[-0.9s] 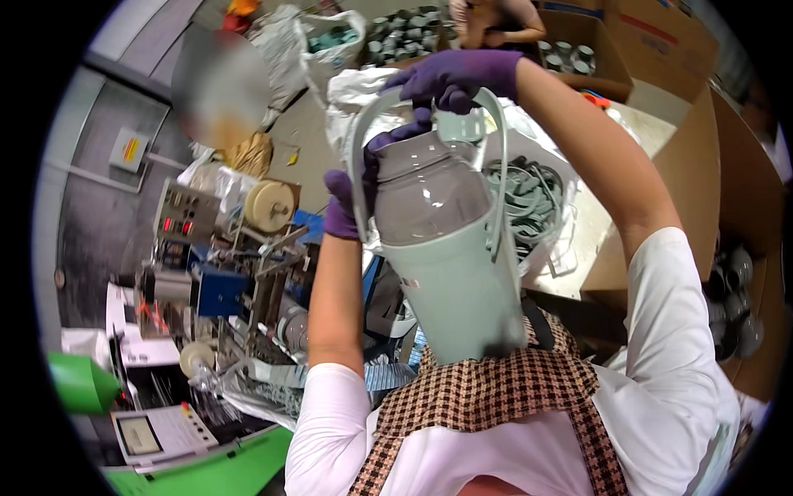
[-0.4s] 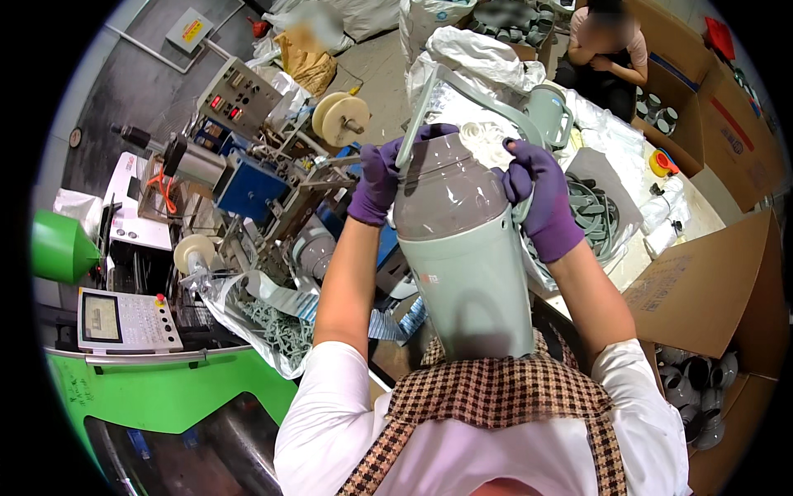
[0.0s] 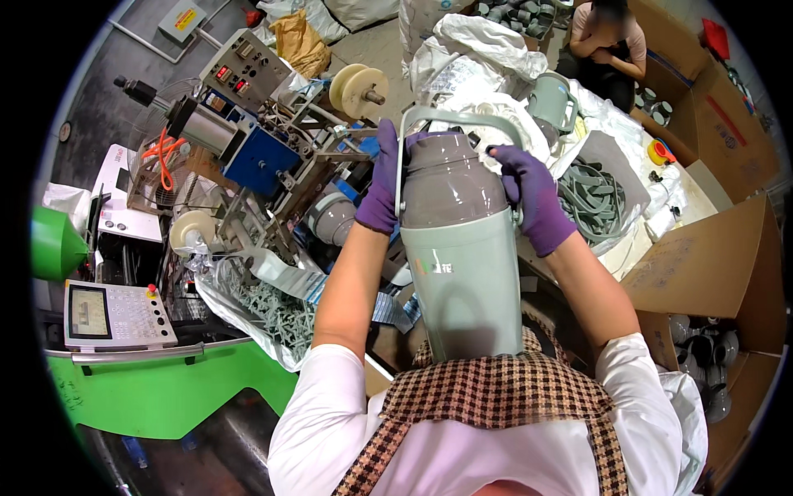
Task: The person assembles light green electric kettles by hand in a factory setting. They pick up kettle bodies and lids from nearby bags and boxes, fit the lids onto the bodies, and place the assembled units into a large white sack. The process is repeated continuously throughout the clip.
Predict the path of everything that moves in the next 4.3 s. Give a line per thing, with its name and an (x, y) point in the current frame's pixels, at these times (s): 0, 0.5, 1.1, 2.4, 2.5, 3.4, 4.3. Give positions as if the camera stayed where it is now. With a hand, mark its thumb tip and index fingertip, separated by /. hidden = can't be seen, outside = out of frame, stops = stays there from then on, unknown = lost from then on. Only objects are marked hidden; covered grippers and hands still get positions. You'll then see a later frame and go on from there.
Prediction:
light green kettle body with handle: (461, 248) (396, 322) (387, 426) (539, 274) (548, 283) (513, 270) (591, 154)
grey round kettle base cap: hidden hidden hidden (614, 443) (620, 446) (596, 292) (632, 223)
left hand: (380, 116)/(448, 133) (398, 241)/(426, 210) (416, 364)/(427, 366) (548, 190)/(551, 188) (522, 194)/(537, 204) (368, 228)/(377, 218) (476, 107)/(468, 90)
right hand: (500, 147)/(495, 159) (495, 212)/(498, 188) (480, 371)/(488, 370) (619, 459)/(620, 451) (621, 461)/(631, 457) (603, 307)/(598, 279) (605, 208)/(589, 197)

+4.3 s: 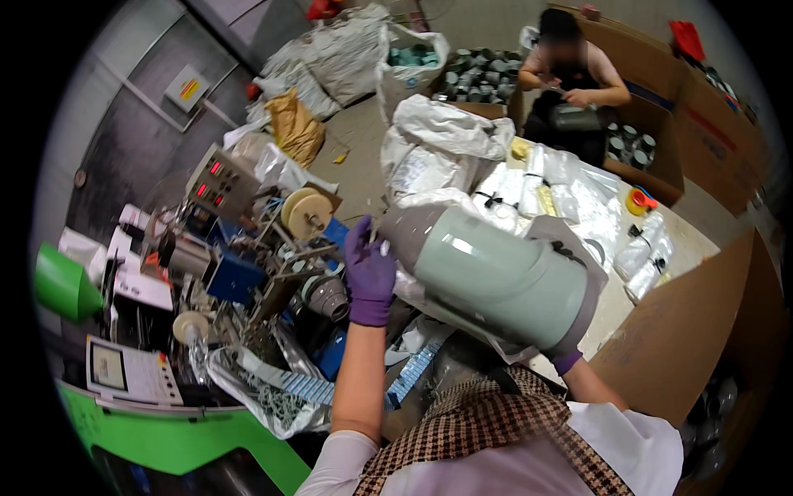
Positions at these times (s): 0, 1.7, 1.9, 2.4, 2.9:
light green kettle body with handle: (489, 275) (452, 274) (452, 274) (452, 274) hidden
left hand: (380, 242)/(374, 224) (160, 397)/(160, 392) (164, 386)/(172, 391) (169, 415)/(168, 408) outside
right hand: (545, 303)/(532, 291) (387, 440)/(383, 432) (390, 452)/(387, 446) (387, 449)/(383, 445) (313, 469)/(312, 472)

